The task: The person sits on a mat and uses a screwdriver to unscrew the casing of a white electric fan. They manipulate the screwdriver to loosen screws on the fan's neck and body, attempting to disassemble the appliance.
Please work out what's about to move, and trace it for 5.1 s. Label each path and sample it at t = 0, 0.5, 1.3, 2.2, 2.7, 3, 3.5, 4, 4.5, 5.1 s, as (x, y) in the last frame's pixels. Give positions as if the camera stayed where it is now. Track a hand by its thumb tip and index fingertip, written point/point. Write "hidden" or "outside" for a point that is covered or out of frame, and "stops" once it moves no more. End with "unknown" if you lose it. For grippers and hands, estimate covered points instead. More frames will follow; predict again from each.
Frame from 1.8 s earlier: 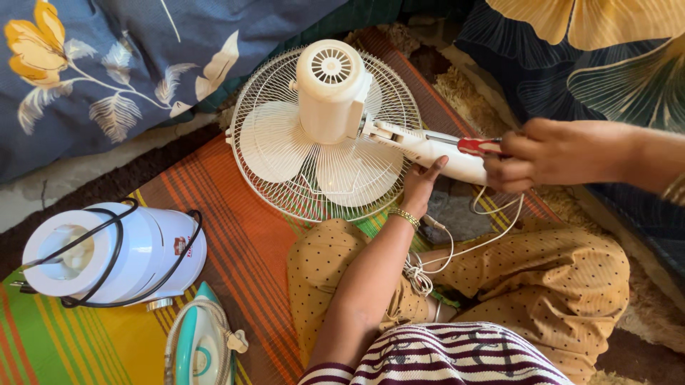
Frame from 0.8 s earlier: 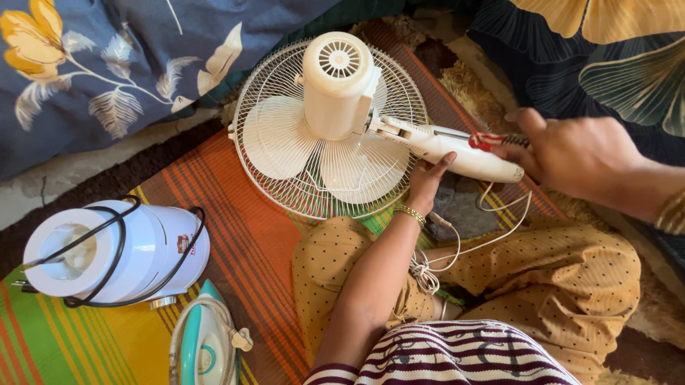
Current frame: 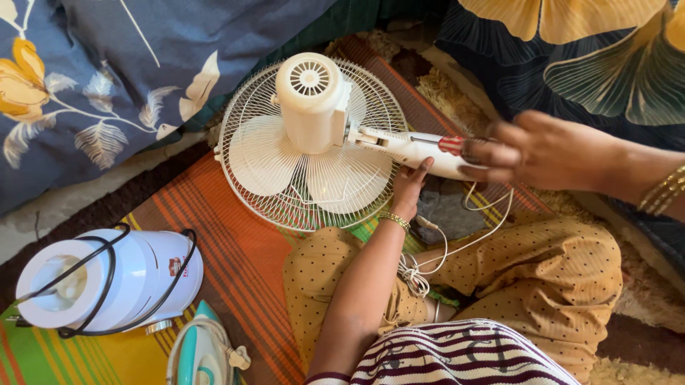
red-handled screwdriver: (453, 145) (444, 140) (448, 146) (490, 152) (488, 166) (485, 166) (486, 168) (483, 168) (476, 168) (467, 170)
right hand: (508, 155)/(458, 162) (483, 161)/(449, 129) (494, 142)/(457, 149) (507, 179)/(527, 149) (507, 185)/(523, 167) (504, 185)/(519, 167) (508, 185)/(521, 168) (504, 186)/(516, 168) (496, 187)/(511, 169) (488, 201)/(494, 175)

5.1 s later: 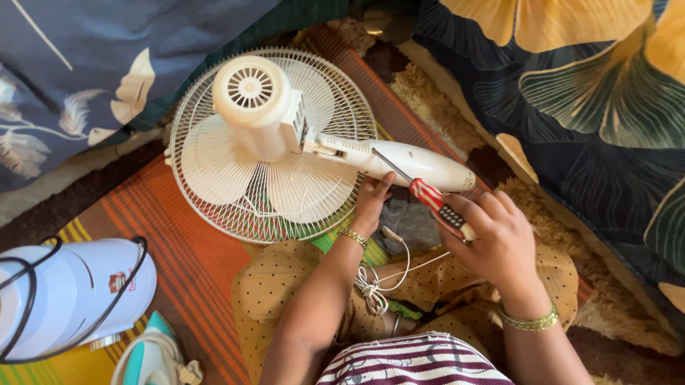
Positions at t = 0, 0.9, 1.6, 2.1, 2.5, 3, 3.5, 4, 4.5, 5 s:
red-handled screwdriver: (424, 191) (408, 182) (412, 201) (430, 189) (423, 182) (412, 168) (413, 165) (424, 170) (422, 168) (423, 160)
right hand: (445, 226)/(451, 198) (412, 202)/(439, 196) (421, 220)/(443, 210) (445, 212)/(468, 204) (437, 201)/(456, 192) (421, 179)/(443, 173) (423, 168)/(451, 173) (438, 172)/(465, 177) (432, 175)/(458, 174) (435, 173)/(462, 155)

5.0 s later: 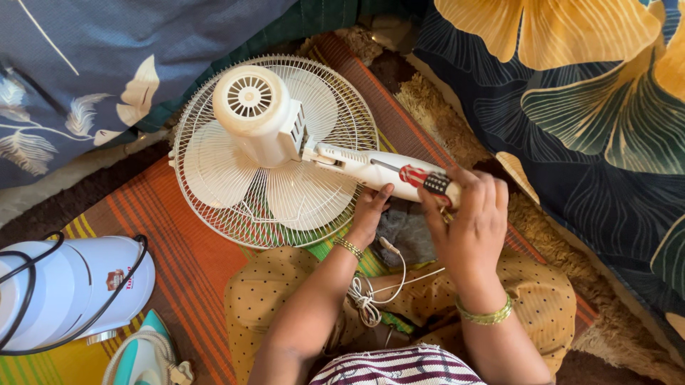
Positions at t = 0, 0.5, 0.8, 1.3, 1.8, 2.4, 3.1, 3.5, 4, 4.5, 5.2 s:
red-handled screwdriver: (413, 176) (407, 178) (410, 187) (428, 194) (423, 192) (405, 186) (404, 178) (409, 184) (410, 169) (410, 180) (403, 188)
right hand: (425, 191)/(453, 174) (409, 216)/(432, 187) (428, 211)/(449, 209) (451, 214)/(475, 220) (447, 213)/(470, 219) (417, 204)/(432, 209) (416, 167)/(433, 175) (424, 177)/(444, 182) (419, 161)/(460, 161) (433, 209)/(424, 192) (412, 191)/(425, 187)

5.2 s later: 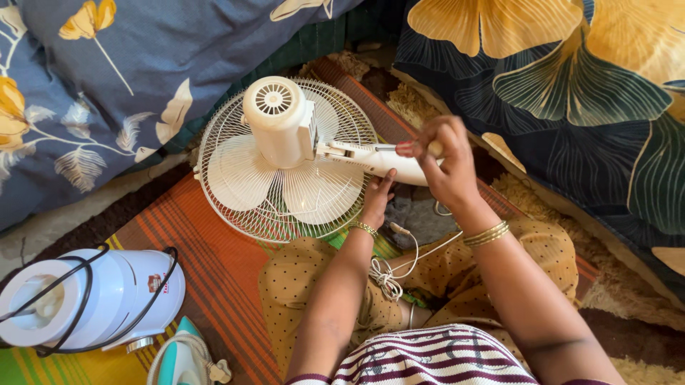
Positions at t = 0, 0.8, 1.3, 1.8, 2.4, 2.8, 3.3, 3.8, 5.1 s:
right hand: (414, 150)/(424, 146) (413, 155)/(421, 131) (432, 167)/(415, 158) (427, 132)/(436, 124) (422, 182)/(424, 175) (416, 161)/(431, 147) (418, 154)/(423, 143) (421, 153)/(425, 143) (415, 177)/(422, 180)

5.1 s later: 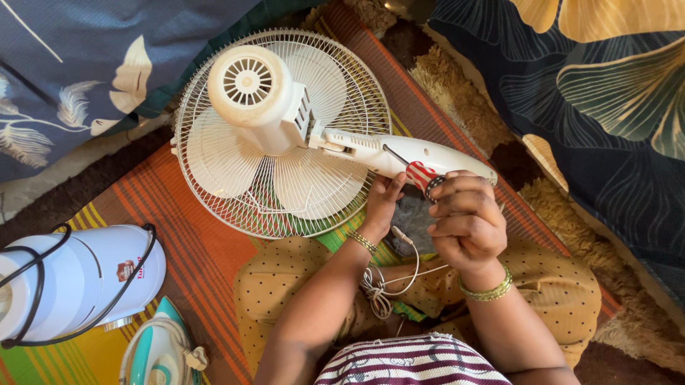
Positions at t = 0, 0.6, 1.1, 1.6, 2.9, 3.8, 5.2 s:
red-handled screwdriver: (421, 175) (416, 171) (428, 155) (423, 157) (431, 172) (426, 169) (429, 157)
left hand: (401, 176)/(401, 168) (404, 176)/(403, 165) (428, 192)/(415, 185) (392, 172)/(379, 133) (392, 171)/(379, 134) (394, 171)/(378, 134) (405, 154)/(394, 125)
right hand: (427, 217)/(435, 226) (412, 205)/(448, 166) (450, 185)/(469, 147) (437, 185)/(455, 163) (427, 200)/(474, 158) (416, 197)/(471, 168) (449, 179)/(456, 172)

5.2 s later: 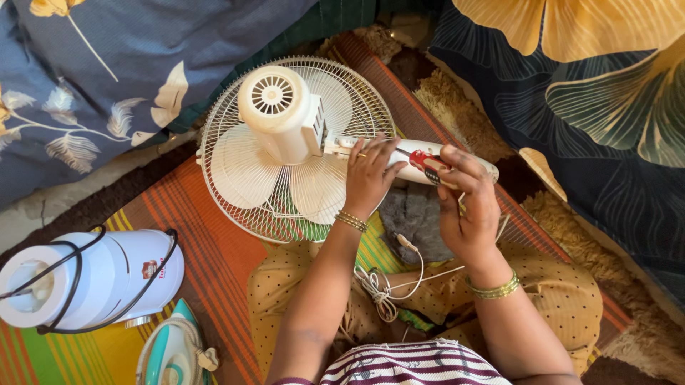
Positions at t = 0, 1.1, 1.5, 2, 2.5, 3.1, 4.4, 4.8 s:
red-handled screwdriver: (422, 160) (424, 162) (423, 170) (438, 172) (429, 161) (418, 165) (430, 172) (426, 171)
left hand: (405, 164)/(395, 138) (409, 178)/(387, 142) (407, 178)/(386, 142) (407, 179)/(386, 143) (400, 180)/(388, 142) (400, 180)/(387, 142) (404, 174)/(394, 140) (416, 183)/(388, 167)
right hand: (440, 180)/(445, 173) (445, 187)/(448, 186) (438, 202)/(445, 214) (459, 200)/(469, 222) (440, 184)/(453, 162) (411, 193)/(450, 154) (444, 188)/(457, 173) (439, 193)/(439, 162)

